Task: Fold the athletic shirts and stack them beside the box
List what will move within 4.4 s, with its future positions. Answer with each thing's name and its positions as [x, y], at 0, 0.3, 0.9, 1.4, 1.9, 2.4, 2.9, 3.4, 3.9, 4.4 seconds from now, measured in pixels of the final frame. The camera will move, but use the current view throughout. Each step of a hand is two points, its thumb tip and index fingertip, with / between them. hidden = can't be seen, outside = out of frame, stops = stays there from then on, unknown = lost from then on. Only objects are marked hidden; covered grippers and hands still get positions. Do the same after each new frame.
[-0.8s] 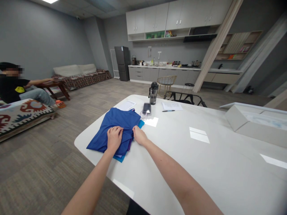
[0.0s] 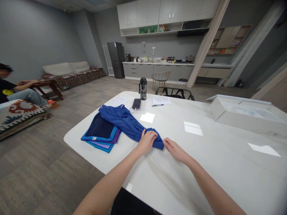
royal blue polo shirt with striped trim: [130, 125] [159, 136] [177, 154] [190, 166] [194, 156] [193, 154] [195, 154] [193, 156] [193, 170] [185, 163]
left hand: [155, 137]/[158, 138] [196, 162]/[198, 165] [172, 143]/[174, 142] [182, 136]/[176, 128] [190, 123]/[189, 122] [177, 148]/[183, 142] [187, 156]/[187, 158] [190, 172]/[189, 162] [176, 192]/[176, 197] [190, 140]/[191, 133]
right hand: [163, 141]/[164, 146] [201, 161]/[204, 168] [179, 154]/[174, 149] [190, 166]/[190, 163] [189, 146]/[190, 146] [195, 148]/[193, 146] [195, 162]/[197, 164] [198, 168]/[196, 164] outside/[194, 214] [195, 142]/[194, 141]

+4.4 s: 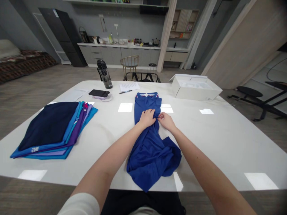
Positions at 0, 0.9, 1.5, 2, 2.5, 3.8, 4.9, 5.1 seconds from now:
royal blue polo shirt with striped trim: [150, 139] [145, 136] [144, 132] [148, 133] [148, 131] [148, 132] [149, 145] [150, 147]
left hand: [155, 118]/[155, 111] [112, 111]/[113, 103] [108, 102]/[109, 101] [133, 106]/[131, 103] [136, 105]/[132, 102] [153, 170]/[153, 163] [139, 174]/[139, 158] [140, 171]/[139, 157]
right hand: [159, 119]/[158, 117] [137, 108]/[142, 106] [169, 99]/[171, 99] [175, 106]/[175, 104] [177, 106]/[182, 105] [166, 158]/[167, 153] [187, 184]/[192, 189] [188, 185]/[192, 190]

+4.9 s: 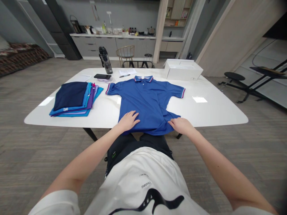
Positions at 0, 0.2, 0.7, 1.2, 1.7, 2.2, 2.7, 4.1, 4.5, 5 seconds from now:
left hand: [139, 121]/[138, 114] [139, 118]/[139, 113] [141, 118]/[140, 111] [140, 118]/[138, 111] [138, 105]/[136, 100] [133, 86]/[130, 84] [136, 81]/[135, 79] [136, 74]/[135, 73] [134, 80]/[133, 78] [140, 81]/[140, 79]
right hand: [169, 123]/[173, 127] [170, 123]/[172, 126] [177, 129]/[182, 137] [169, 124]/[168, 119] [160, 102]/[162, 101] [157, 85]/[159, 83] [149, 80]/[149, 78] [149, 74]/[149, 74] [156, 77]/[157, 77] [172, 82]/[174, 81]

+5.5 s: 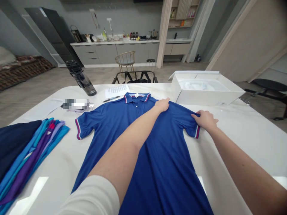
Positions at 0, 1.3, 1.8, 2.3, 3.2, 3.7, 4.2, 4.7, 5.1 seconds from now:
royal blue polo shirt with striped trim: [141, 146] [133, 151] [132, 146] [130, 148] [129, 147] [129, 156] [127, 171] [127, 170] [120, 175]
left hand: [168, 104]/[169, 100] [129, 111]/[128, 109] [123, 108]/[127, 103] [123, 105]/[126, 103] [121, 113]/[123, 110] [125, 126]/[127, 117] [125, 126]/[127, 118] [130, 145]/[137, 136] [134, 180]/[142, 170]
right hand: [192, 114]/[196, 114] [145, 107]/[144, 102] [148, 102]/[147, 98] [151, 94]/[152, 94] [140, 104]/[142, 99] [141, 121]/[143, 114] [146, 146]/[144, 140] [143, 165]/[145, 149] [144, 176]/[148, 162]

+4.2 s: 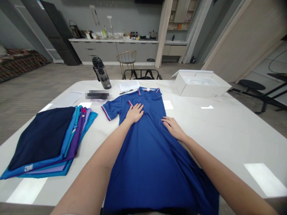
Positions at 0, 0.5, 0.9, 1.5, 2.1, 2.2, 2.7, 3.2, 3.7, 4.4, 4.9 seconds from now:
royal blue polo shirt with striped trim: [149, 142] [150, 141] [147, 141] [149, 147] [151, 167] [150, 167] [150, 163] [151, 170] [149, 163] [147, 146] [150, 146]
left hand: [143, 111]/[143, 105] [152, 123]/[155, 117] [160, 142]/[163, 138] [173, 163]/[177, 157] [186, 191]/[189, 183] [183, 195]/[187, 190] [161, 205]/[167, 203] outside [167, 213]/[165, 209] [158, 159]/[155, 150] [156, 149]/[154, 146]
right hand: [164, 122]/[160, 121] [162, 135]/[162, 126] [166, 140]/[166, 132] [198, 175]/[197, 169] outside/[198, 201] outside/[195, 202] [215, 212]/[205, 198] outside [198, 214]/[197, 211] [181, 156]/[184, 158] [178, 146]/[178, 146]

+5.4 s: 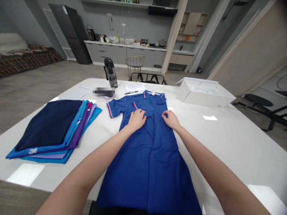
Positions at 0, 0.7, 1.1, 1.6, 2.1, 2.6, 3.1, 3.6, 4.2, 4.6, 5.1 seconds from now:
royal blue polo shirt with striped trim: [148, 143] [147, 131] [146, 129] [145, 128] [143, 125] [148, 125] [150, 131] [154, 130] [155, 132] [156, 131] [154, 133]
left hand: [146, 116]/[146, 114] [142, 98]/[141, 98] [129, 100]/[128, 98] [111, 103]/[107, 102] [117, 96]/[113, 100] [148, 93]/[149, 95] [140, 98]/[142, 97] [146, 90]/[146, 91] [152, 103]/[150, 100] [150, 100]/[150, 98] [149, 101]/[149, 98]
right hand: [163, 115]/[163, 115] [164, 96]/[164, 96] [162, 97]/[162, 97] [134, 96]/[133, 94] [129, 94]/[129, 94] [145, 91]/[145, 92] [151, 103]/[154, 104] [161, 94]/[162, 96] [162, 99]/[163, 97] [160, 99]/[161, 96] [160, 97]/[163, 94]

